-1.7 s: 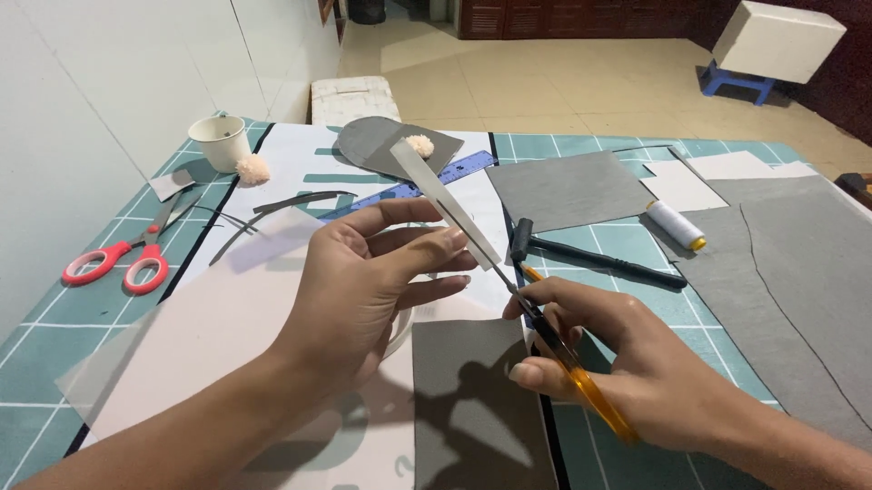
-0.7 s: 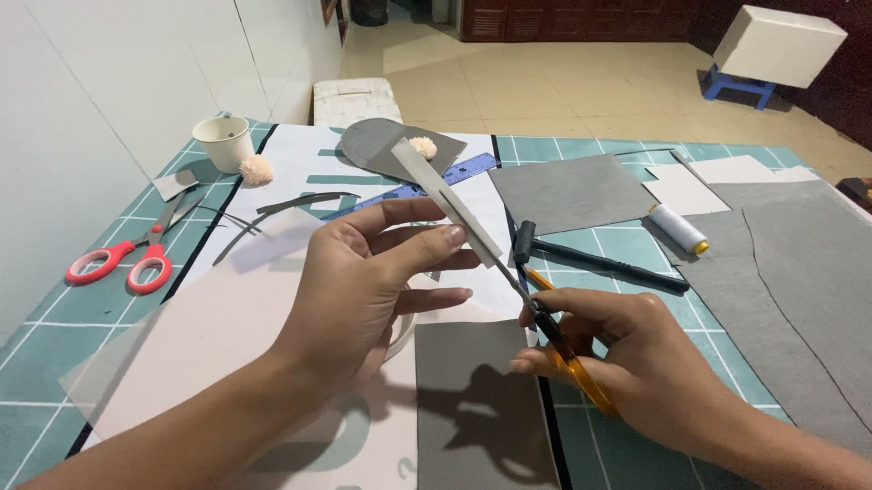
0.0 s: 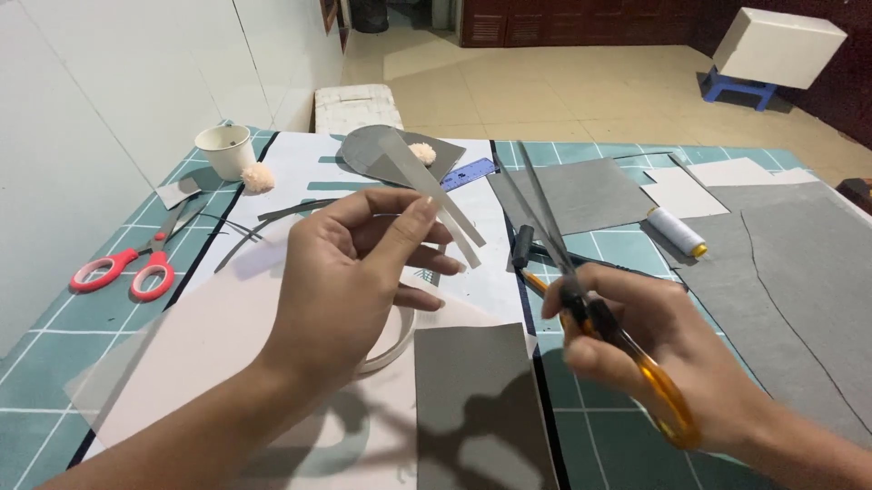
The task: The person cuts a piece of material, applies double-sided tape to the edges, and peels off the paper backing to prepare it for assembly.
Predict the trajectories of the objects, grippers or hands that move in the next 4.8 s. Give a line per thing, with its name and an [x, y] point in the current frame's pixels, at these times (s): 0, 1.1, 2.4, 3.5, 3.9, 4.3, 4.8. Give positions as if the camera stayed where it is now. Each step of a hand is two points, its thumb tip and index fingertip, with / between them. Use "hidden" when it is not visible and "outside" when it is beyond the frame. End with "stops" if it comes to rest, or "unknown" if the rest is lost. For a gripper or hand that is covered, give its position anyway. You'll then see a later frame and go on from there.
orange-handled scissors: [583, 302] [553, 328] [550, 330] [557, 304] [557, 304] [648, 259] [649, 262]
white double-sided tape strip: [443, 199] [492, 246] [492, 246] [484, 258] [483, 268] [473, 231] [556, 261]
white double-sided tape strip: [432, 204] [482, 246] [481, 246] [368, 81] [423, 145] [379, 99] [525, 280]
left hand: [432, 206]/[442, 213] [485, 252]/[491, 275] [485, 252]/[488, 274] [434, 227]/[396, 128] [439, 254]/[411, 189] [428, 225]/[394, 147] [467, 279]/[513, 287]
right hand: [567, 347]/[542, 331] [516, 363]/[501, 323] [511, 371]/[523, 348] [539, 356]/[556, 303] [552, 354]/[558, 305] [622, 300]/[665, 246] [643, 230]/[632, 212]

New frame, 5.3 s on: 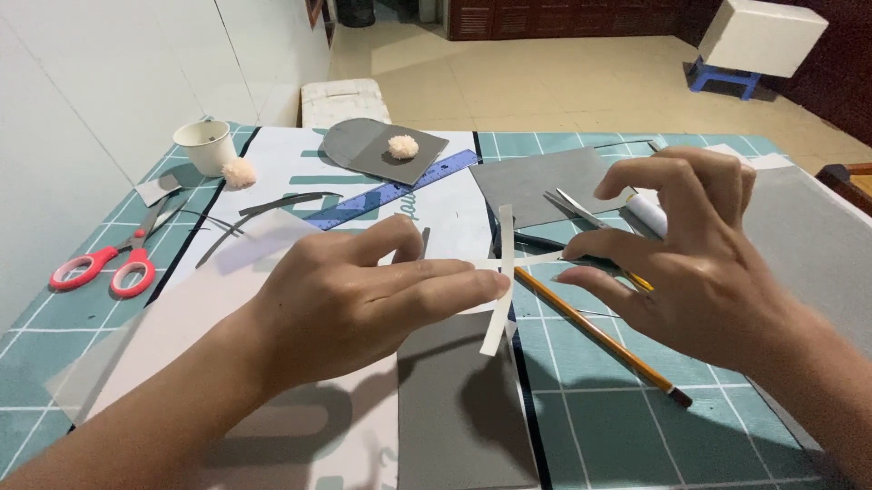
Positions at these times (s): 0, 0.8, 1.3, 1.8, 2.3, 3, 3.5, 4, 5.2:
gray fabric rectangle: [462, 402] [462, 402] [462, 402] [462, 402] [444, 414] [513, 409] stops
white double-sided tape strip: [537, 260] [538, 267] [479, 230] [441, 218] [431, 229] [440, 229] [486, 302] [497, 308] [500, 322]
white double-sided tape strip: [505, 280] [503, 278] [435, 172] [351, 92] [360, 142] [370, 156] [440, 208] [440, 175] [446, 186]
left hand: [455, 284]/[492, 282] [452, 279]/[490, 287] [425, 255]/[417, 201] [403, 228]/[364, 135] [383, 208]/[369, 168] [392, 231]/[374, 174] [462, 294]/[444, 235] [465, 308]/[461, 203] [460, 318]/[460, 219]
right hand: [563, 288]/[582, 255] [571, 273]/[577, 263] [652, 169]/[675, 173] [602, 237]/[622, 222] outside/[458, 479] [509, 342]/[506, 301] [543, 312]/[534, 310] [558, 307]/[535, 297] [548, 325]/[556, 335]

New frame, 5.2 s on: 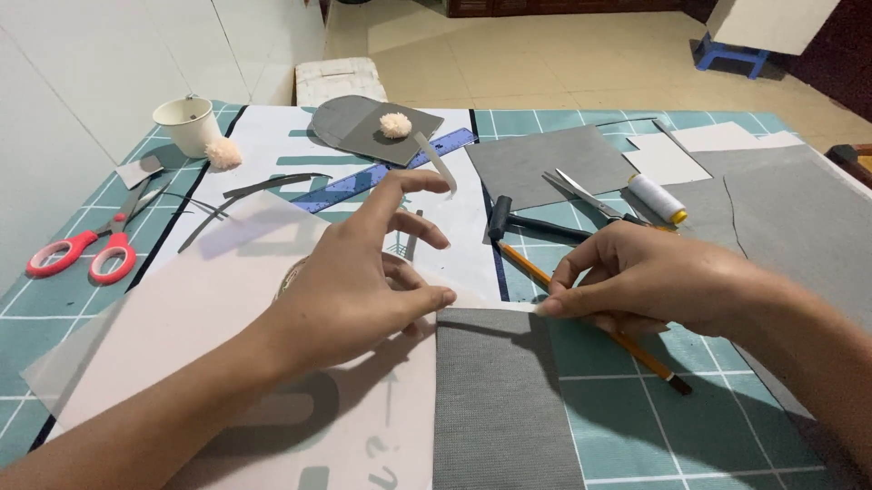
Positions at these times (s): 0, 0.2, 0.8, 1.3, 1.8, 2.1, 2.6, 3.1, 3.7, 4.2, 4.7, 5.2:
white double-sided tape strip: [493, 305] [488, 312] [488, 302] [504, 447] [501, 472] [502, 476] [506, 483] stops
white double-sided tape strip: [436, 161] [437, 169] [430, 166] [498, 258] [516, 292] [520, 297] [530, 304] [528, 294] [534, 279] [549, 290] [555, 293] [556, 295]
left hand: [451, 300]/[451, 197] [439, 301]/[448, 204] [440, 298]/[441, 195] [441, 438]/[509, 290] [437, 469]/[515, 325] [441, 474]/[519, 325] [440, 487]/[524, 337] [440, 482]/[524, 328] [440, 476]/[543, 303] [443, 475]/[554, 311] [433, 478]/[559, 316] [443, 471]/[556, 318]
right hand: [544, 308]/[552, 318] [538, 307]/[542, 322] [540, 297]/[542, 310] [565, 448]/[590, 458] [558, 477]/[576, 484] [561, 476]/[574, 484] [569, 479]/[582, 482] [566, 485]/[599, 483] [566, 481]/[597, 484] [573, 484]/[599, 486] [569, 481]/[601, 479] [572, 483]/[597, 486]

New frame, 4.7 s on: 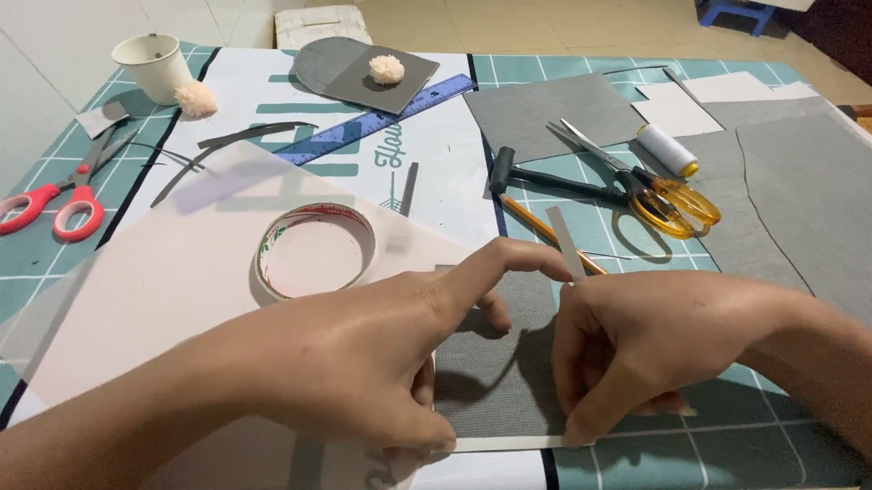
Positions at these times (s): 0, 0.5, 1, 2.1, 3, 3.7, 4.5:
gray fabric rectangle: [501, 358] [501, 358] [501, 358] [501, 358] [493, 355] [488, 355] [481, 348]
white double-sided tape strip: [565, 244] [568, 245] [572, 248] [578, 254] [553, 227] [536, 207] [496, 158]
left hand: [434, 438]/[567, 270] [445, 430]/[565, 271] [439, 432]/[568, 274] [440, 434]/[565, 277] [439, 431]/[560, 253] [447, 430]/[552, 233] [475, 376]/[504, 189]
right hand: [571, 437]/[604, 434] [575, 439]/[599, 441] [573, 433]/[583, 428] [570, 435]/[591, 429] [527, 445]/[554, 396] [501, 455]/[552, 386] [497, 436]/[499, 401]

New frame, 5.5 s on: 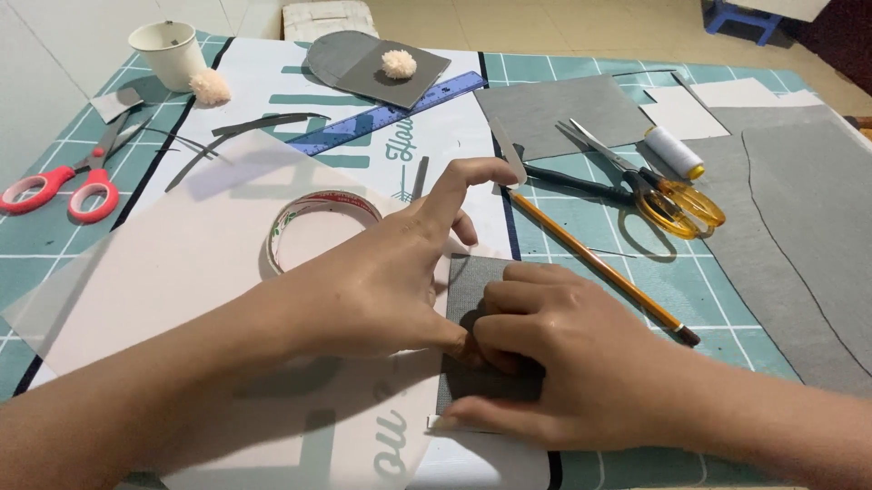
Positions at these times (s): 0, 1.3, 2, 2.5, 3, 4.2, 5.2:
gray fabric rectangle: [477, 327] [568, 415] [554, 393] [549, 357] [515, 335] stops
white double-sided tape strip: [477, 429] [471, 400] [518, 299] [541, 271] [521, 254] stops
white double-sided tape strip: [508, 151] [481, 117] [540, 343] [546, 315] [553, 379] [593, 333] [519, 373]
left hand: [466, 345]/[519, 183] [487, 235]/[482, 162] [528, 368]/[512, 379] [546, 316]/[528, 340] [555, 382]/[534, 397] [521, 316]/[515, 318] [470, 368]/[456, 388]
right hand: [442, 423]/[499, 378] [509, 387]/[570, 372] [540, 320]/[634, 364] [591, 413]/[611, 384] [592, 337]/[572, 336] [650, 348]/[660, 350] [566, 363]/[585, 365]

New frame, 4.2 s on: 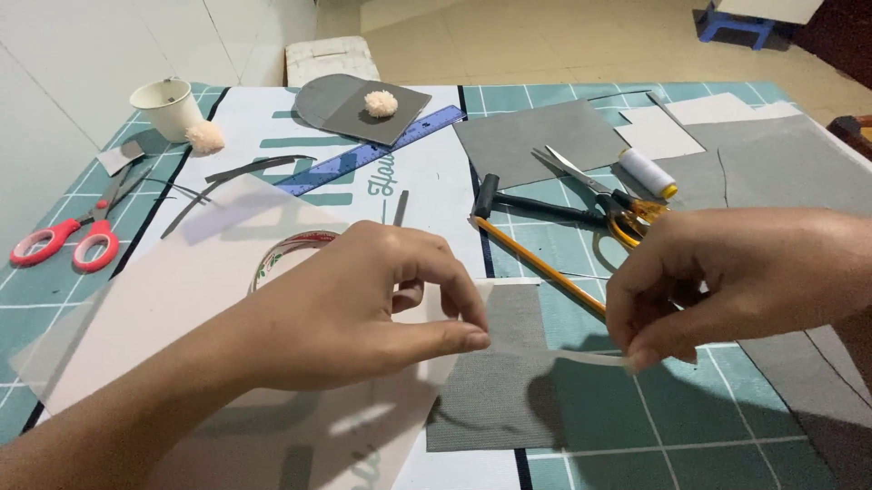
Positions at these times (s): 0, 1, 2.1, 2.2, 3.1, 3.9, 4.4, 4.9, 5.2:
white double-sided tape strip: [565, 355] [495, 397] [486, 430] [486, 428] [491, 433] stops
left hand: [488, 343]/[485, 343] [445, 394]/[435, 414] [412, 419]/[404, 443] [409, 418]/[401, 445] [409, 421]/[390, 446] [402, 419]/[386, 445] [405, 420]/[389, 447] [407, 425]/[396, 445] [410, 429]/[403, 445]
right hand: [627, 367]/[638, 368] [541, 385]/[562, 386] [545, 426]/[562, 433] [550, 418]/[555, 430] [552, 427]/[572, 430] [556, 434]/[576, 434] [554, 436]/[580, 435] [554, 428]/[568, 428] [562, 429]/[586, 424]

